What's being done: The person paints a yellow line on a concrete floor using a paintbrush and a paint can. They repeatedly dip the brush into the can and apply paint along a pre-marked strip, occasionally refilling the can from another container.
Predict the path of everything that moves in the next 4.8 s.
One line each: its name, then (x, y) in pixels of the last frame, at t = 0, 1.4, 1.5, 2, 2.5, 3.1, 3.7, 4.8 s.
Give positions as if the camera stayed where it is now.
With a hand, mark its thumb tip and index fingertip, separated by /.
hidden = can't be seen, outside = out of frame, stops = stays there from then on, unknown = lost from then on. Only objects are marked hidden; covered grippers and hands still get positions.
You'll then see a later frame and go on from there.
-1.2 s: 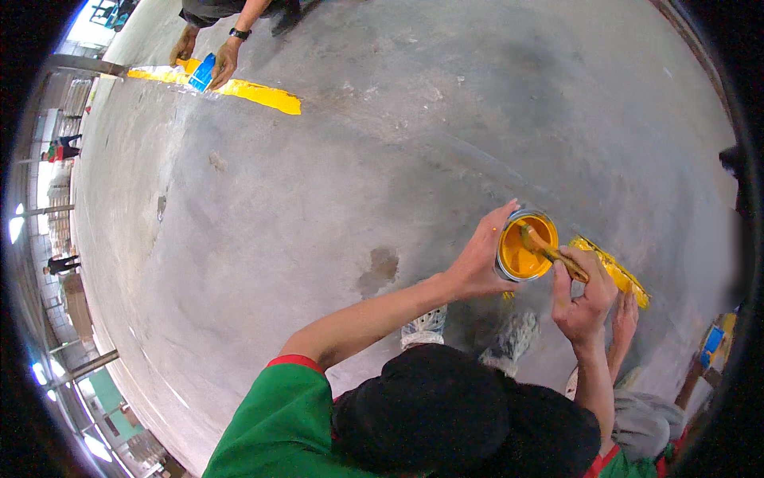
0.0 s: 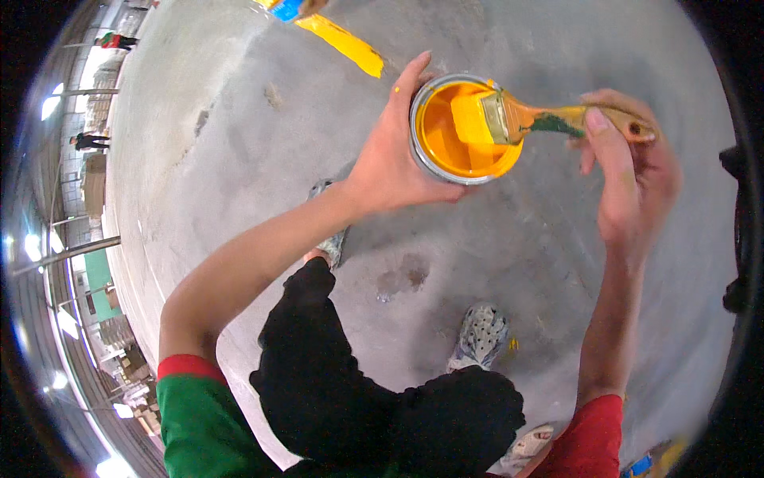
open can of yellow paint: (467, 129) (350, 115) (342, 119) (348, 125) (344, 118) (357, 110) (343, 102) (368, 116)
wooden-handled paintbrush: (543, 119) (423, 78) (409, 72) (410, 75) (452, 110) (482, 142) (506, 167) (532, 207)
left hand: (468, 193)/(426, 54) (361, 146)/(326, 88) (353, 149)/(316, 95) (358, 159)/(318, 100) (354, 152)/(314, 94) (361, 144)/(326, 79) (352, 133)/(313, 74) (372, 150)/(343, 82)
right hand: (592, 108)/(584, 97) (449, 78)/(447, 78) (431, 72)/(431, 75) (413, 71)/(422, 70) (451, 116)/(459, 113) (468, 149)/(479, 145) (500, 172)/(511, 169) (535, 210)/(543, 211)

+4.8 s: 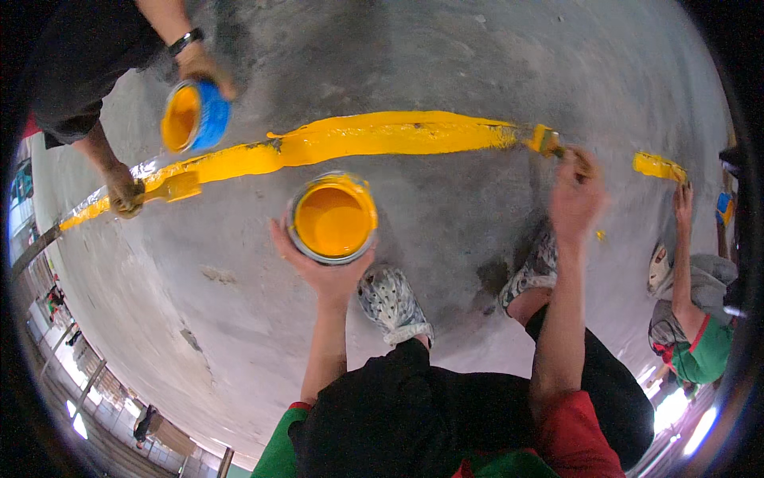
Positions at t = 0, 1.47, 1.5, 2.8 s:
open can of yellow paint: (332, 217) (395, 174) (393, 173) (319, 208)
wooden-handled paintbrush: (556, 148) (463, 171) (474, 167) (572, 135)
left hand: (368, 237)/(275, 220) (421, 200)/(355, 155) (419, 200)/(352, 155) (356, 226)/(261, 204)
right hand: (564, 151)/(565, 142) (490, 175)/(485, 165) (505, 170)/(499, 160) (583, 144)/(587, 138)

